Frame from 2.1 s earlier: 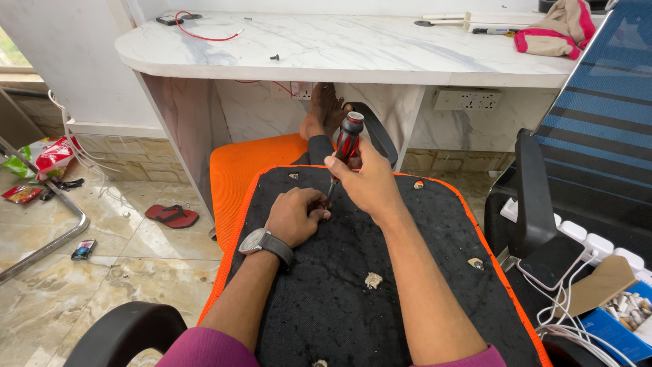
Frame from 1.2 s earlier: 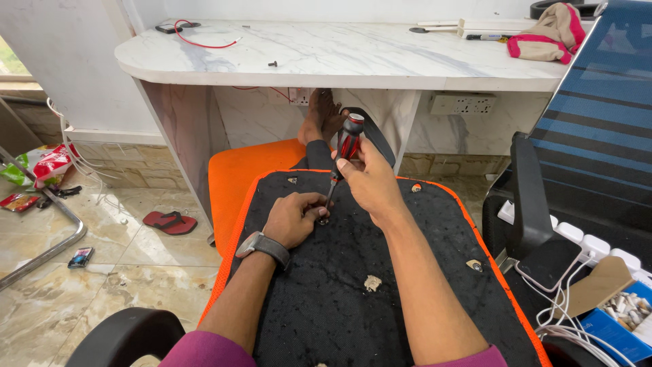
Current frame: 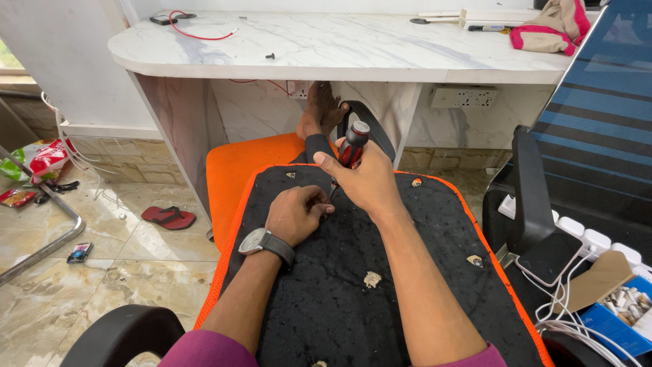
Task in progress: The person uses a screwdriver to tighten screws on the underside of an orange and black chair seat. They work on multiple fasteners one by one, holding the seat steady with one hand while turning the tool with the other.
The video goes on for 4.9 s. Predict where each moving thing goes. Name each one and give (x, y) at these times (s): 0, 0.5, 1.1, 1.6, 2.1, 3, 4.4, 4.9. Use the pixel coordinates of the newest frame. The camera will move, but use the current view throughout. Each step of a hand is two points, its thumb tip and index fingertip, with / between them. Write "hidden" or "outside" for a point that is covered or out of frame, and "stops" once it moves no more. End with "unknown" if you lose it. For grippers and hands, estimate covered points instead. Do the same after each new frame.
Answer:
red and black screwdriver: (350, 153) (333, 147) (334, 147) (334, 145) (329, 145) (334, 75) (352, 165) (312, 246)
orange and black chair seat: (368, 276) (368, 276) (368, 276) (368, 276) (368, 276) (335, 256) (363, 227) (357, 219)
left hand: (326, 209)/(322, 207) (329, 210)/(316, 206) (331, 209)/(316, 206) (329, 205)/(324, 203) (331, 209)/(319, 202) (221, 212)/(206, 243) (248, 200)/(217, 202) (226, 203)/(211, 196)
right hand: (318, 159)/(340, 156) (314, 159)/(331, 160) (318, 158)/(327, 154) (317, 158)/(324, 144) (318, 163)/(323, 150) (324, 90)/(331, 75) (338, 168)/(349, 151) (304, 242)/(308, 221)

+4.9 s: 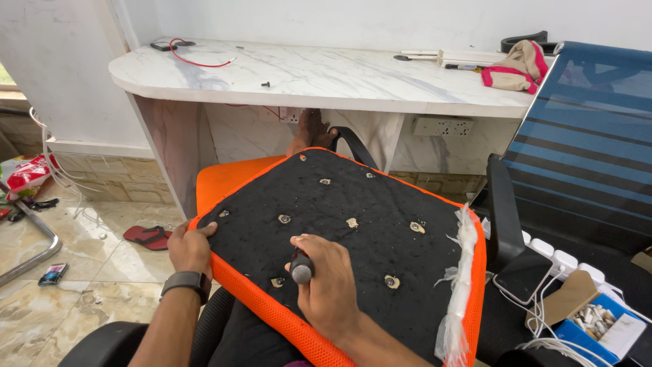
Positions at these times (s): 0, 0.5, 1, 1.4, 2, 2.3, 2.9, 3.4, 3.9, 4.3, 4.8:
red and black screwdriver: (301, 265) (320, 246) (342, 267) (390, 219) (396, 225) (382, 197) (358, 191) (374, 181) (352, 174) (360, 173) (358, 211)
orange and black chair seat: (344, 240) (342, 230) (339, 224) (324, 210) (326, 209) (305, 204) stops
small black screw: hidden hidden hidden hidden hidden hidden hidden (348, 250) (336, 251) (346, 251) (401, 269)
left hand: (214, 223)/(198, 216) (211, 254)/(189, 245) (217, 219)/(194, 217) (241, 256)/(214, 239) (328, 293)/(268, 259) (344, 276)/(278, 263) (350, 282)/(304, 251) (363, 301)/(329, 250) (334, 232)/(341, 224) (322, 227)/(325, 220) (269, 232)/(246, 215)
right hand: (293, 262)/(297, 240) (332, 253)/(313, 236) (336, 267)/(345, 249) (382, 224)/(384, 204) (381, 223)/(394, 208) (370, 200)/(381, 176) (340, 193)/(346, 193) (364, 171)/(360, 182) (344, 166)/(340, 180) (340, 162)/(347, 174) (350, 219)/(362, 205)

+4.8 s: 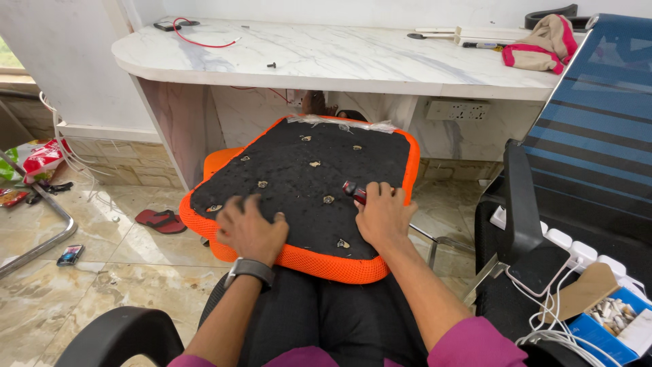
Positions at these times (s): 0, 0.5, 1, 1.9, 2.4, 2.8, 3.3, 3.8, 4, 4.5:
red and black screwdriver: (367, 198) (387, 208) (391, 211) (376, 193) (374, 168) (368, 167) (364, 170) (367, 173) (354, 174) (364, 175)
orange and black chair seat: (309, 191) (321, 191) stops
small black screw: (409, 257) (456, 273) (456, 275) (392, 258) (352, 248) stops
left hand: (277, 217)/(254, 200) (257, 214)/(219, 199) (261, 211)/(217, 201) (317, 226)/(319, 206) (348, 235)/(363, 230) (355, 238)/(363, 232) (351, 240)/(361, 237) (352, 242)/(358, 238) stops
right hand: (359, 205)/(371, 192) (380, 217)/(398, 204) (383, 218)/(399, 210) (365, 199)/(372, 182) (362, 156)/(360, 153) (349, 161)/(354, 164) (338, 156)/(352, 177) (342, 167)/(356, 180) (333, 186)/(338, 176) (343, 204)/(344, 176)

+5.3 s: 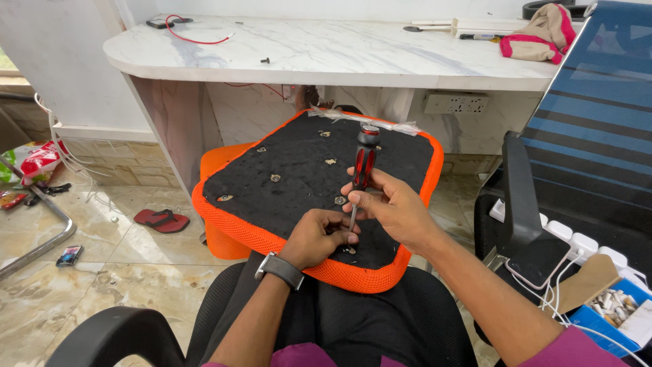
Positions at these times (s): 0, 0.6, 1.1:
right hand: (354, 194)/(347, 173) (350, 196)/(343, 177) (338, 200)/(348, 192)

